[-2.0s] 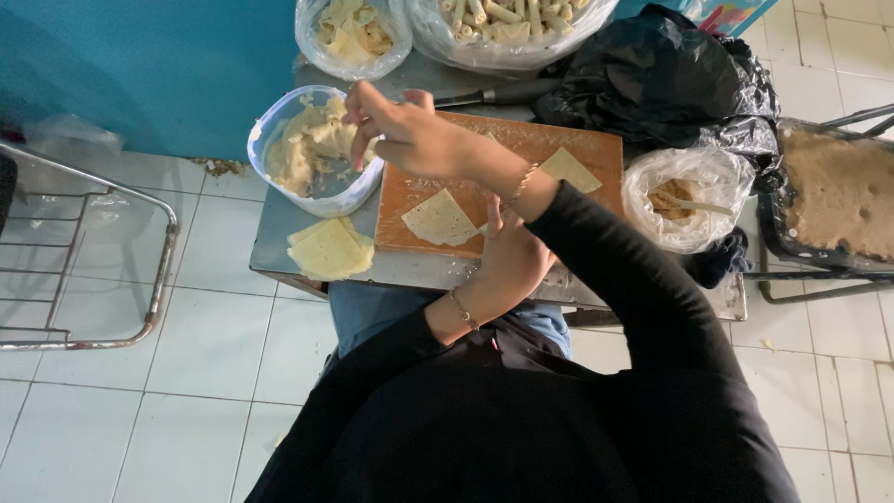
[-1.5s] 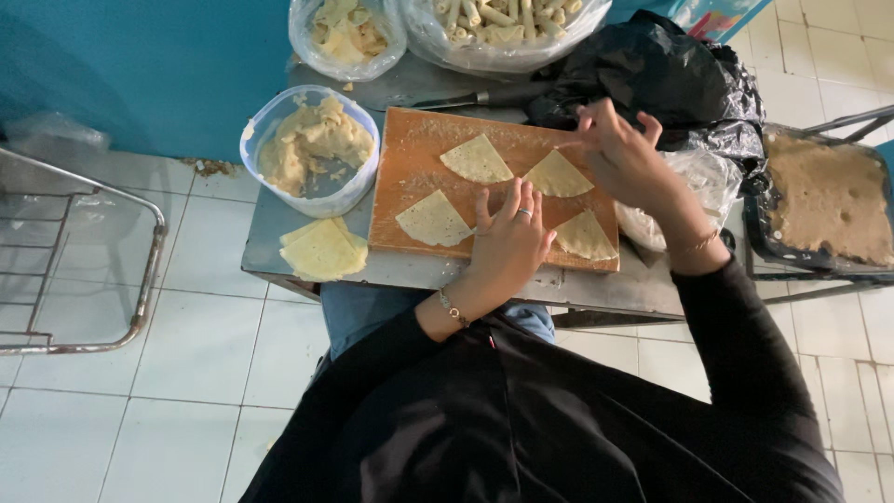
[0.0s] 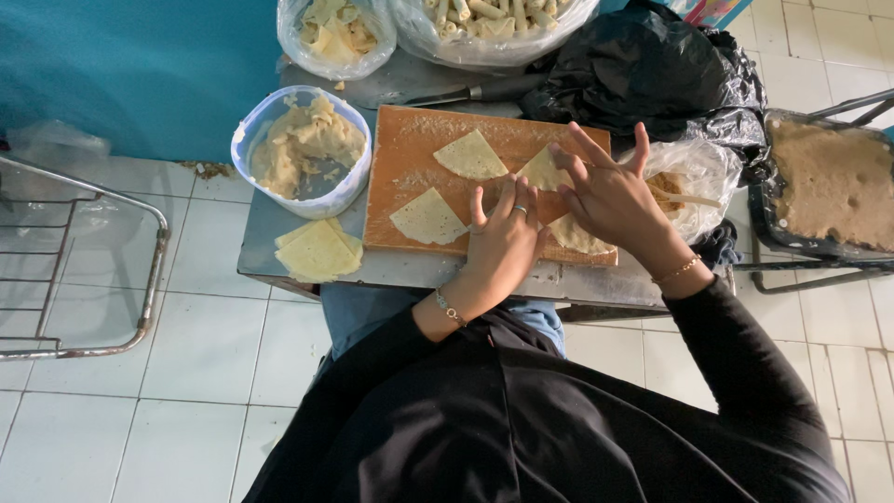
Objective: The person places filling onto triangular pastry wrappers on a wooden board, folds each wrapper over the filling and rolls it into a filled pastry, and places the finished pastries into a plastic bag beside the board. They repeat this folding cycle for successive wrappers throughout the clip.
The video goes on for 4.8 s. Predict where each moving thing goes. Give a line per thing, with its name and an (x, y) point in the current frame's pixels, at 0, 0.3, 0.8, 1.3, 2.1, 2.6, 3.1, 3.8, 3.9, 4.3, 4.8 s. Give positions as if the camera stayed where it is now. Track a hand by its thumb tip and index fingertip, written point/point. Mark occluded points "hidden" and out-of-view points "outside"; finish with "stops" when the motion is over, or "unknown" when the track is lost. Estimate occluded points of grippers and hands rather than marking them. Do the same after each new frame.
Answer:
small pale plastic spoon: (684, 198) (684, 198) (684, 198) (684, 198) (687, 201) (681, 205) (680, 198) (687, 210) (685, 209) (705, 195) (604, 197)
left hand: (546, 226)/(528, 185) (544, 227)/(529, 186) (544, 229)/(530, 187) (543, 228)/(530, 189) (511, 269)/(516, 237) (511, 268)/(512, 239) (509, 267)/(510, 241) (510, 268)/(509, 243) (510, 267)/(508, 242) (506, 267)/(511, 247) (488, 255)/(501, 235)
right hand: (564, 187)/(556, 155) (574, 188)/(565, 160) (568, 190)/(550, 156) (541, 204)/(537, 174) (712, 201)/(718, 215) (684, 215)/(697, 215) (706, 218)/(716, 216) (707, 210)/(717, 209) (706, 211)/(711, 207) (750, 198)/(745, 198) (637, 185)/(643, 182)

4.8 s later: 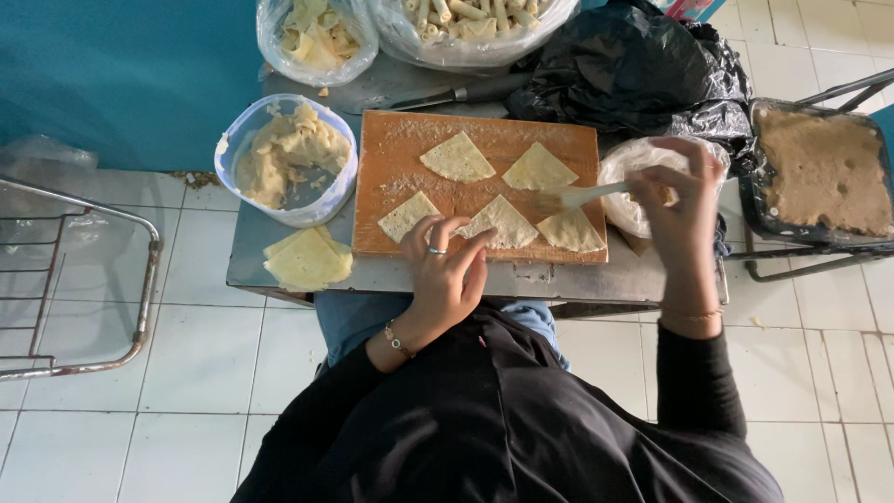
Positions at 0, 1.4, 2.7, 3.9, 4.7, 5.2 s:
small pale plastic spoon: (594, 193) (535, 194) (453, 200) (491, 143) (668, 176) (677, 193)
left hand: (480, 255)/(492, 235) (466, 235)/(480, 209) (394, 241)/(409, 221) (437, 184)/(452, 154) (475, 233)/(464, 237) (478, 244)/(471, 246)
right hand: (627, 179)/(632, 176) (573, 178)/(581, 171) (484, 195)/(491, 188) (521, 146)/(530, 139) (705, 194)/(711, 193) (691, 214)/(699, 209)

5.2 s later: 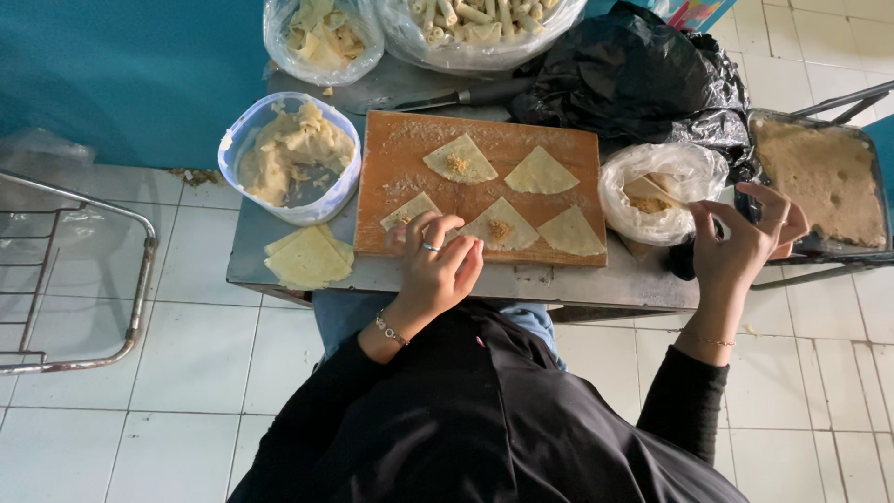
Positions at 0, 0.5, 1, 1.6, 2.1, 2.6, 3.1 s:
small pale plastic spoon: (675, 200) (672, 218) (686, 207) (622, 223) stops
left hand: (478, 246)/(470, 248) (478, 247)/(471, 249) (485, 249)/(477, 249) (530, 262)/(541, 238) (545, 254)/(576, 225) (544, 257)/(570, 231) (547, 256)/(578, 234)
right hand: (688, 221)/(696, 217) (695, 225)/(705, 220) (725, 216)/(721, 214) (658, 222)/(664, 217) stops

